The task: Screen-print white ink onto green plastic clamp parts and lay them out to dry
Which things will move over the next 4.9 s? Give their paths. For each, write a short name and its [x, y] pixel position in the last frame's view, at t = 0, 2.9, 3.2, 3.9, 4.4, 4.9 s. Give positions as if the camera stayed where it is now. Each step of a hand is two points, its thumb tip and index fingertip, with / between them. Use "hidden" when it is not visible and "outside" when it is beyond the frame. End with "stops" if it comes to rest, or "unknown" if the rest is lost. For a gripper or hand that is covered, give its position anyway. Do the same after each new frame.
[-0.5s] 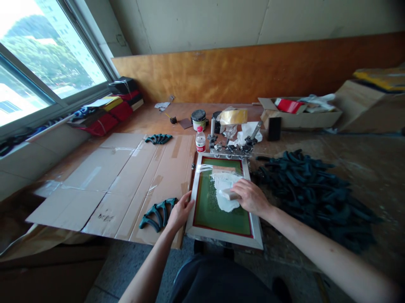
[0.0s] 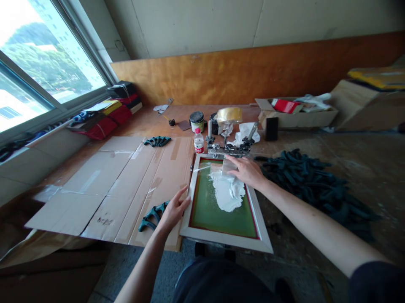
screen printing frame with green mesh: [225, 200] [232, 146] [232, 146] [232, 146] [239, 142] [226, 191]
small squeegee: [229, 167] hidden [228, 134] stops
bunch of green clamp parts: [154, 216] [154, 209] [151, 163] [153, 151] stops
green plastic clamp part: hidden hidden hidden [255, 194] [225, 196] hidden
left hand: [190, 196]/[188, 188] [169, 212]/[160, 207] [160, 171]/[157, 166] [165, 158]/[162, 152] [176, 142]/[183, 145] [182, 175]/[188, 180]

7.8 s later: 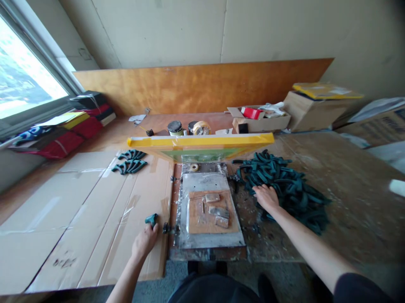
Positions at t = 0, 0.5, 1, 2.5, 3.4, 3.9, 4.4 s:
screen printing frame with green mesh: [202, 150] [214, 146] [209, 204] [215, 170] [212, 144] [212, 144] [205, 203]
green plastic clamp part: [256, 192] [210, 205] hidden [210, 205] [177, 220] [126, 245] [126, 245]
green plastic clamp part: hidden hidden hidden hidden [242, 203] [203, 208] hidden
right hand: [258, 193]/[255, 190] [212, 208]/[208, 201] [230, 190]/[227, 187] [229, 177]/[231, 179] [247, 205]/[247, 205] [211, 205]/[206, 203] unknown

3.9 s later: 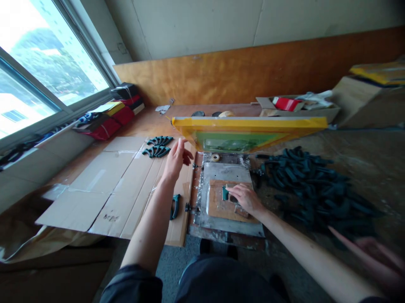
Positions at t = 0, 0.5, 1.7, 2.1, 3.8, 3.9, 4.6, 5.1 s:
screen printing frame with green mesh: [239, 134] [229, 190] [226, 196] [239, 159] [233, 185] [230, 191] [224, 195] [225, 195]
small squeegee: [227, 160] [227, 160] [229, 169] [232, 156] [232, 156] [232, 156] [236, 200] [232, 178]
green plastic clamp part: [227, 194] hidden hidden [161, 208] stops
left hand: [181, 143]/[189, 148] [187, 180]/[193, 181] [194, 196]/[191, 187] [177, 149]/[190, 151] [179, 165]/[191, 171] [185, 181]/[192, 183] [194, 202]/[192, 195] [194, 200]/[191, 192]

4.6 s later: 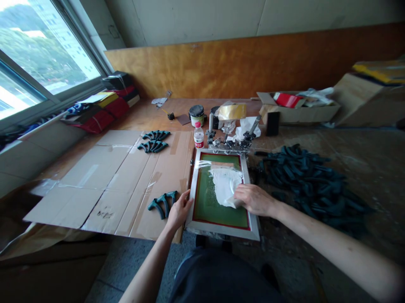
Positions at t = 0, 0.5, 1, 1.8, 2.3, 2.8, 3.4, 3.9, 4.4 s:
screen printing frame with green mesh: [222, 192] [223, 193] [242, 134] [242, 131] [242, 131] [228, 189] [222, 192] [223, 193] [243, 136]
small squeegee: [236, 199] [231, 176] hidden hidden hidden [231, 156] [234, 201] [230, 179] hidden
green plastic clamp part: hidden hidden [229, 192] [195, 203] [151, 218] [151, 218] [151, 218] [151, 218] hidden
green plastic clamp part: hidden hidden hidden [276, 196] [231, 193] hidden hidden hidden [229, 193]
left hand: [191, 199]/[190, 192] [191, 198]/[188, 189] [176, 132]/[190, 135] unknown
right hand: [239, 198]/[237, 203] [230, 183]/[224, 173] [240, 187]/[246, 188] [275, 193]/[276, 196] [236, 192]/[228, 190] [252, 181]/[247, 178] [239, 199]/[238, 204] [230, 186]/[224, 179] [243, 185]/[248, 186]

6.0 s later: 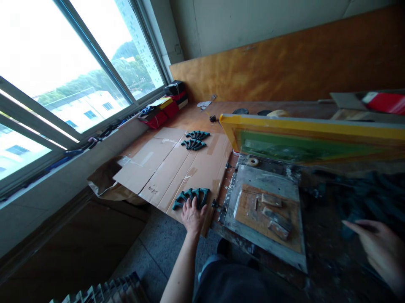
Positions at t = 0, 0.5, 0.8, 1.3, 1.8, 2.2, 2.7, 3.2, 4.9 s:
screen printing frame with green mesh: [291, 141] [291, 141] [291, 141] [291, 141] [270, 201] [260, 208] [259, 206] [266, 201] [293, 142]
small squeegee: hidden hidden [301, 143] [301, 143] [301, 143] [267, 185] [266, 207] [274, 167] [274, 167]
green plastic clamp part: [205, 196] [198, 172] [196, 156] stops
green plastic clamp part: [198, 196] [193, 170] [192, 154] stops
green plastic clamp part: [191, 196] [187, 169] [188, 153] stops
green plastic clamp part: [184, 199] [181, 169] [183, 153] stops
green plastic clamp part: [178, 205] [175, 173] [177, 155] stops
green plastic clamp part: [349, 229] [311, 217] [289, 210] [261, 201] hidden hidden hidden hidden [205, 195]
left hand: [203, 205]/[194, 198] [195, 180]/[191, 173] [193, 161]/[189, 157] [209, 145]/[209, 142] [222, 175]/[226, 177] [225, 197]/[221, 188] [224, 197]/[222, 190] [221, 180]/[225, 182] [220, 132]/[227, 137]

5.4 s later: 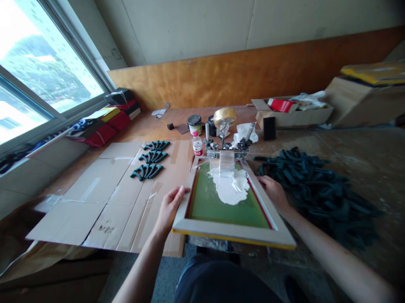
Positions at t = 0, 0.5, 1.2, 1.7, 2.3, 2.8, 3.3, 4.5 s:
screen printing frame with green mesh: [228, 197] [222, 200] [224, 202] [235, 140] [229, 140] [229, 140] [228, 197] [221, 201]
small squeegee: [227, 162] [227, 195] [226, 174] hidden hidden hidden [228, 162] [228, 207]
green plastic clamp part: hidden hidden hidden [229, 199] [159, 210] [161, 216] stops
green plastic clamp part: hidden hidden hidden hidden [301, 218] [237, 199] hidden hidden
left hand: [185, 188]/[190, 188] [193, 206]/[190, 196] [192, 203]/[188, 192] [172, 144]/[184, 146] [166, 209]/[165, 216] [174, 182]/[174, 188] [182, 186]/[188, 185] [193, 205]/[191, 198]
right hand: [256, 181]/[257, 177] [235, 195]/[232, 199] [228, 179]/[222, 166] [237, 198]/[242, 198] [306, 211]/[293, 208] [249, 200]/[238, 192] unknown

